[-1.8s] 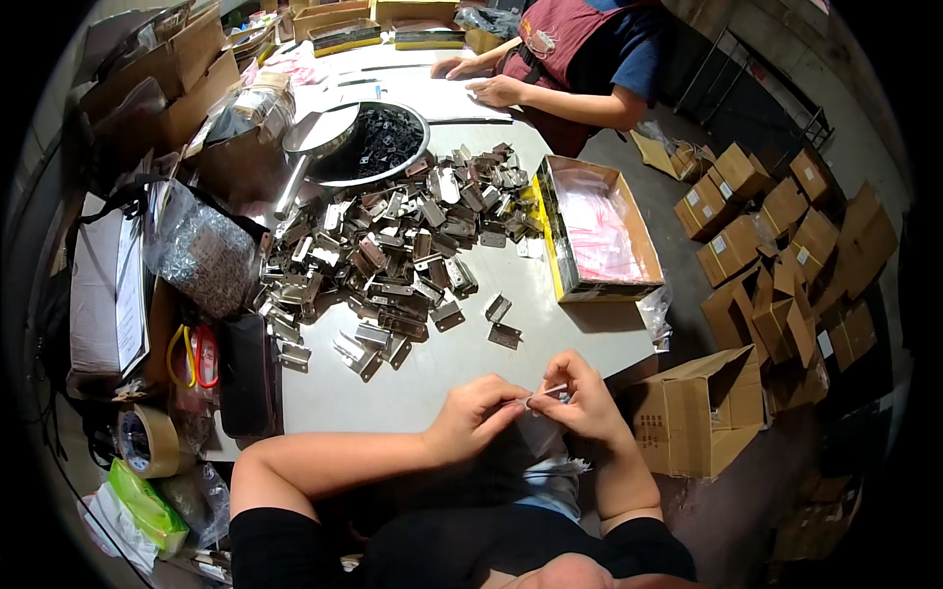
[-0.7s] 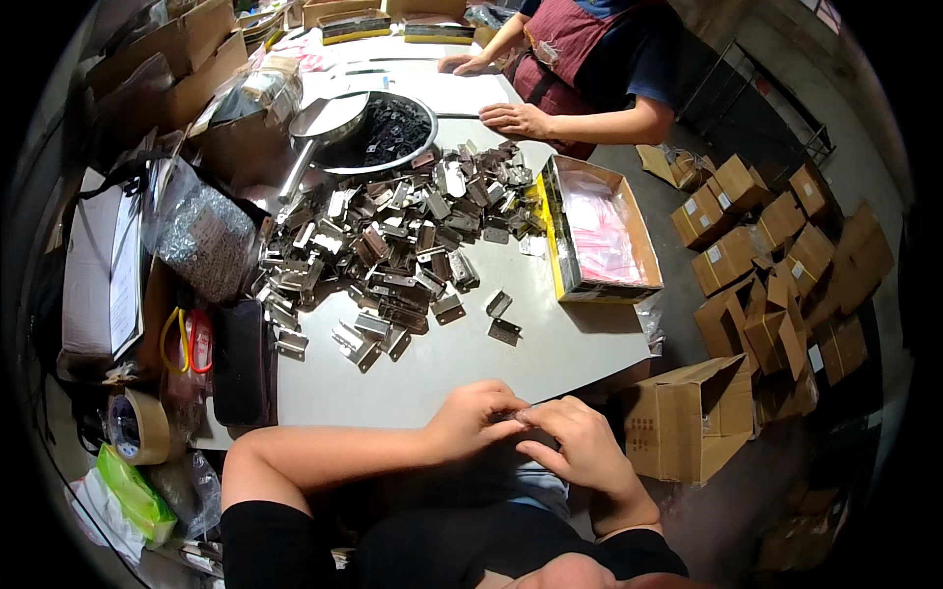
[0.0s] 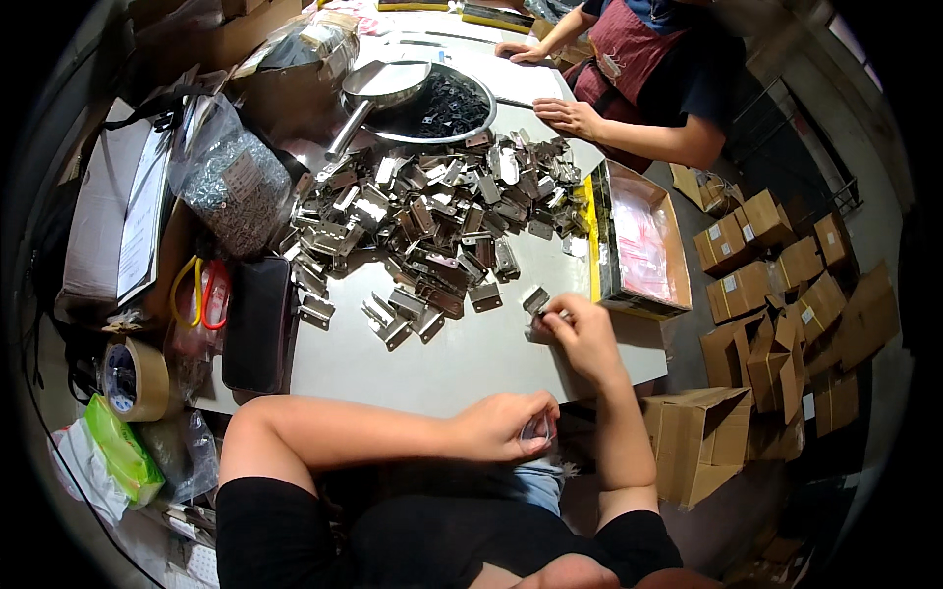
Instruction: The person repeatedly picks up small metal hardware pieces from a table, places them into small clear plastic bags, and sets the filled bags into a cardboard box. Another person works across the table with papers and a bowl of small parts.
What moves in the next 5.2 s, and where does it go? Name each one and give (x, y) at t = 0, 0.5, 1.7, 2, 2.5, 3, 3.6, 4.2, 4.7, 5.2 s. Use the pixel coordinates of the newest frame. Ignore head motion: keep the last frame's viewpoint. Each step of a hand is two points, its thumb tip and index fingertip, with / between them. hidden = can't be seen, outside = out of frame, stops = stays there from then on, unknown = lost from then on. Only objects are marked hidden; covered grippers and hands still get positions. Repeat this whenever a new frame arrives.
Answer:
small clear zip bag: (536, 430) (534, 404) (535, 428) (533, 427) (532, 426) (527, 414) (531, 411) (540, 422) (541, 421) (535, 413)
metal bracket: (542, 330) (529, 311) (513, 332) (513, 332) (513, 332) (513, 332) (513, 332) (484, 263) (495, 276) (547, 333)
metal bracket: (533, 299) hidden (518, 295) (543, 315) (543, 318) (559, 348) hidden hidden hidden hidden
left hand: (544, 442)/(552, 420) (552, 422)/(552, 394) (554, 454)/(563, 428) (553, 455)/(563, 429) (551, 455)/(564, 426) (556, 429)/(563, 398) (556, 430)/(564, 400) (553, 449)/(567, 417) (553, 448)/(567, 416) (557, 434)/(564, 400)
right hand: (548, 319)/(550, 314) (544, 305)/(544, 294) (533, 293)/(542, 292) (558, 315)/(562, 311) (570, 330)/(576, 323) (576, 349)/(576, 340) (548, 362)/(544, 354) (492, 269)/(504, 262) (500, 280)/(513, 265) (560, 338)/(553, 326)

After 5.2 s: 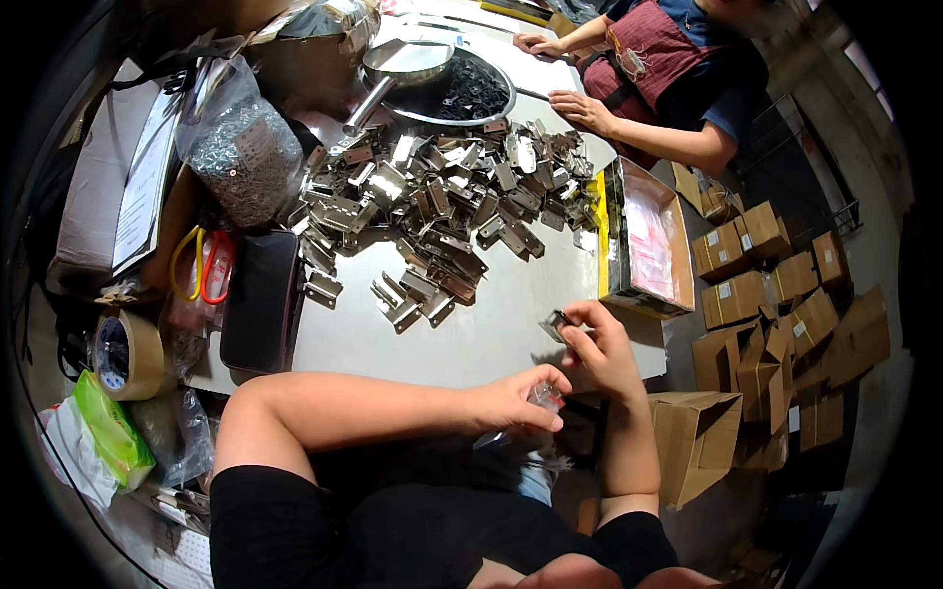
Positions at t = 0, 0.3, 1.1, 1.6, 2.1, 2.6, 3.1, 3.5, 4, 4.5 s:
small clear zip bag: (539, 403) (537, 399) (537, 392) (539, 401) (548, 412) (545, 418) (543, 437) (540, 435) (543, 400) (543, 392)
metal bracket: (556, 324) (566, 381) (548, 379) hidden hidden hidden hidden hidden hidden hidden
metal bracket: hidden hidden hidden hidden hidden (498, 274) (499, 287) (499, 299) (509, 301) (561, 370)
left hand: (561, 426)/(568, 392) (560, 416)/(559, 387) (566, 396)/(568, 372) (558, 424)/(563, 380) (565, 426)/(571, 392) (561, 432)/(569, 419) (555, 467)/(559, 452) (548, 469)/(555, 449) (558, 436)/(575, 398) (561, 425)/(567, 377)
right hand: (568, 329)/(561, 317) (573, 388)/(563, 381) (559, 388)/(547, 355) (565, 398)/(550, 377) (523, 286)/(519, 275) (502, 283)/(513, 278) (472, 318)/(478, 288) (506, 313)/(497, 296) (519, 300)/(522, 291) (568, 376)/(562, 361)

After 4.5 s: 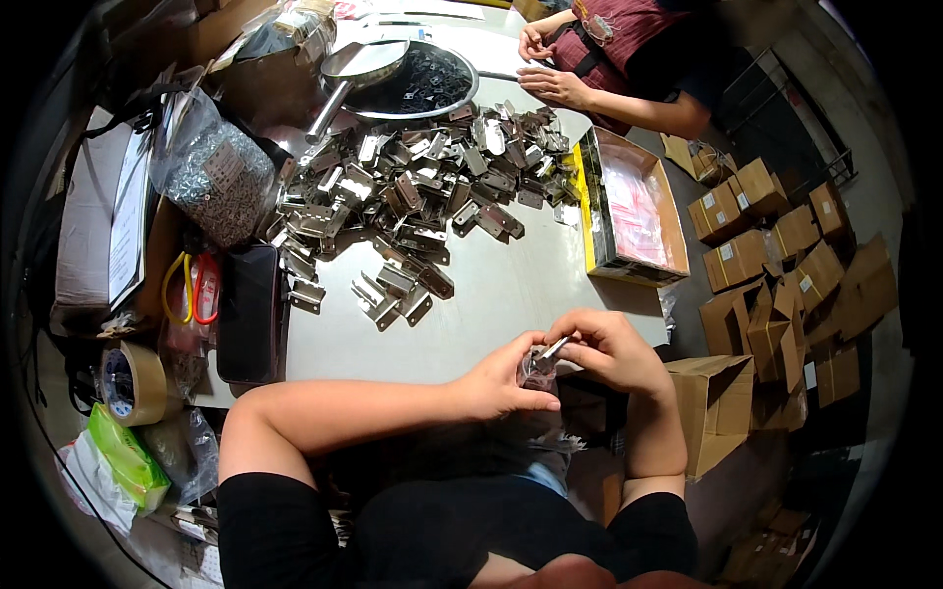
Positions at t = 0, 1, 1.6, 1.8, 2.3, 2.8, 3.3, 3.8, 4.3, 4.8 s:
small clear zip bag: (536, 374) (533, 362) (524, 339) (525, 339) (539, 345) (533, 347) (537, 346) (530, 343) (534, 336) (630, 348)
left hand: (558, 407)/(561, 356) (555, 382)/(555, 320) (537, 354)/(531, 318) (541, 355)/(531, 314) (528, 333)/(529, 329) (532, 367)/(534, 316) (526, 335)/(531, 328) (524, 330)/(524, 328) (510, 316)/(513, 314) (518, 345)/(512, 306)
right hand: (560, 356)/(551, 341) (546, 383)/(551, 367) (542, 357)/(545, 339) (548, 350)/(551, 339) (552, 354)/(553, 340) (557, 362)/(557, 347) (552, 354)/(557, 344) (538, 335)/(546, 325) (577, 335)/(583, 327) (662, 348)/(659, 352)

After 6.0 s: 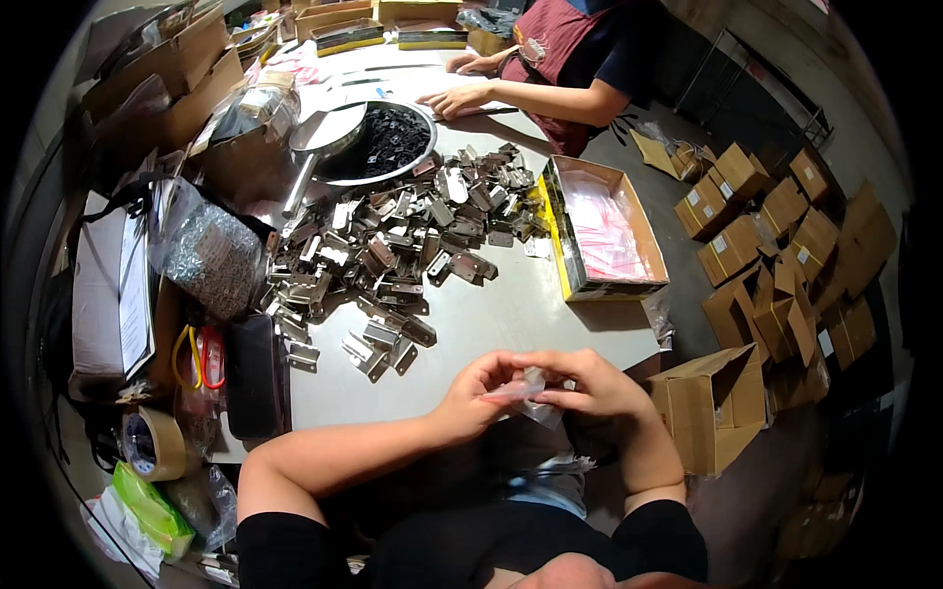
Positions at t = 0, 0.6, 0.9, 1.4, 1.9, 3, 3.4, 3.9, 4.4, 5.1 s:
small clear zip bag: (528, 393) (526, 418) (536, 427) (536, 439) (525, 429) (531, 446) stops
metal bracket: hidden hidden hidden hidden (533, 375) (523, 377) (527, 384) (531, 439) hidden hidden
left hand: (524, 383)/(529, 359) (538, 418)/(534, 417) (542, 439)/(544, 436) (546, 456)/(559, 422) (537, 447)/(546, 410) (542, 471)/(544, 432) (543, 470)/(544, 436) (547, 476)/(552, 450) stops
right hand: (544, 397)/(516, 361) (502, 315)/(495, 272) (415, 250)/(428, 211) (511, 368)/(525, 313) (540, 468)/(534, 434) (539, 372)/(529, 353) (542, 379)/(544, 370) (538, 422)/(536, 415) (555, 365)/(547, 349) (530, 369)/(527, 351)

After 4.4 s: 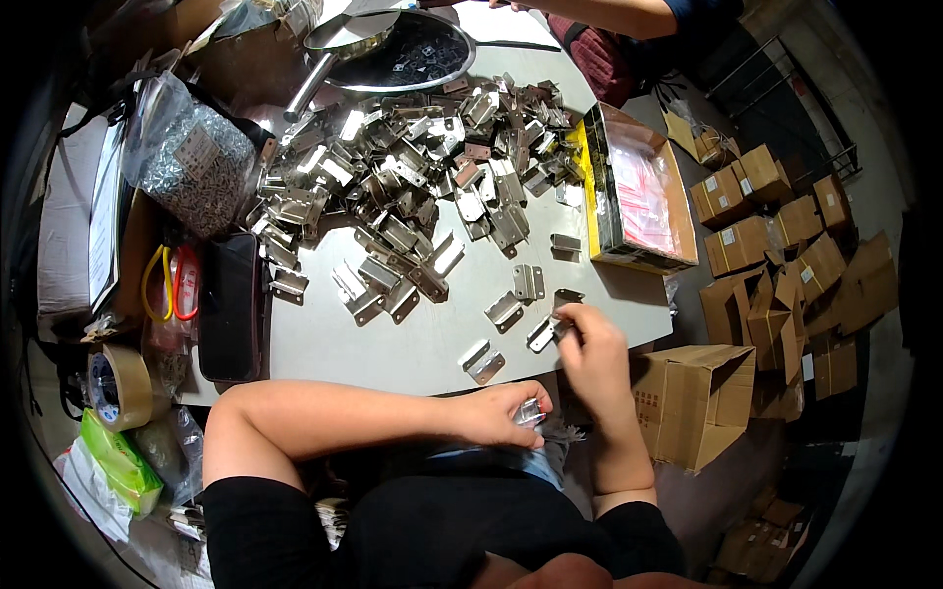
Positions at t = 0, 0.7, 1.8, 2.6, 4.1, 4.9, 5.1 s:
metal bracket: (528, 281) (528, 281) (528, 281) (528, 281) (528, 281) (533, 275) (556, 286)
metal bracket: (504, 311) (504, 311) (504, 311) (504, 311) (546, 382) hidden hidden
metal bracket: (567, 299) (567, 299) (567, 299) (567, 299) (541, 382) hidden hidden
metal bracket: (544, 333) (533, 333) (544, 315) (534, 408) hidden hidden hidden
right hand: (570, 329)/(564, 310) (542, 328)/(542, 308) (553, 319)/(565, 314) (548, 416)/(549, 403) (558, 373)/(555, 362) (540, 291)/(536, 268) (568, 293)/(570, 276)

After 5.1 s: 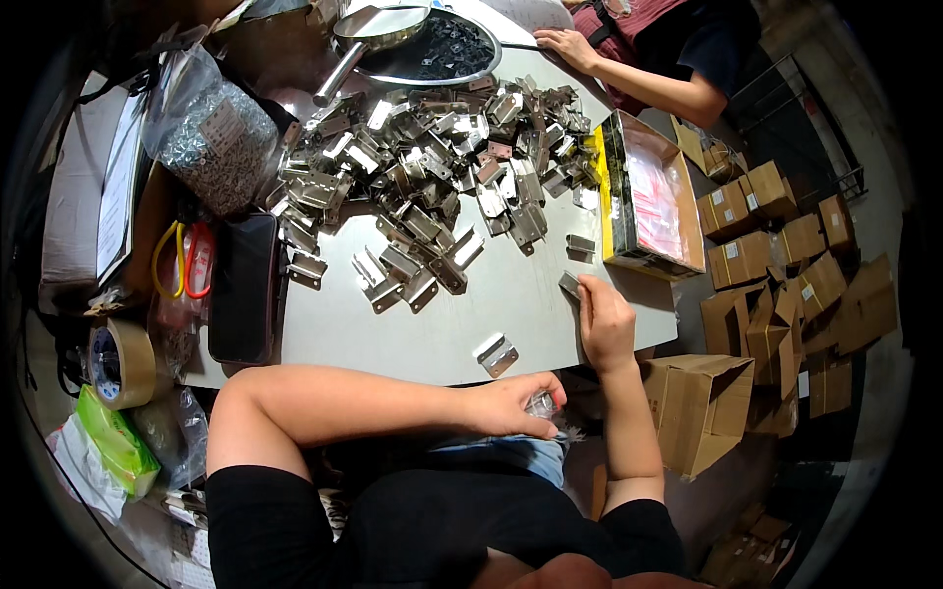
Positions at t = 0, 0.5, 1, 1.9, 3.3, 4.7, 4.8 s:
small clear zip bag: (539, 406) (537, 407) (540, 405) (538, 403) (550, 344) hidden hidden
metal bracket: (495, 353) (495, 353) (496, 357) (539, 399) hidden hidden hidden
metal bracket: (570, 286) (516, 329) (507, 349) hidden hidden hidden hidden
left hand: (554, 437)/(561, 408) (552, 439)/(556, 410) (549, 439)/(557, 408) (561, 427)/(569, 389) (544, 327)/(540, 327) (546, 339)/(540, 325) (546, 340)/(540, 325)
right hand: (579, 294)/(582, 277) (532, 328)/(528, 318) (509, 339)/(502, 328) (554, 399)/(551, 384) (554, 340)/(561, 328) (653, 208)/(651, 195) (634, 193)/(636, 183)

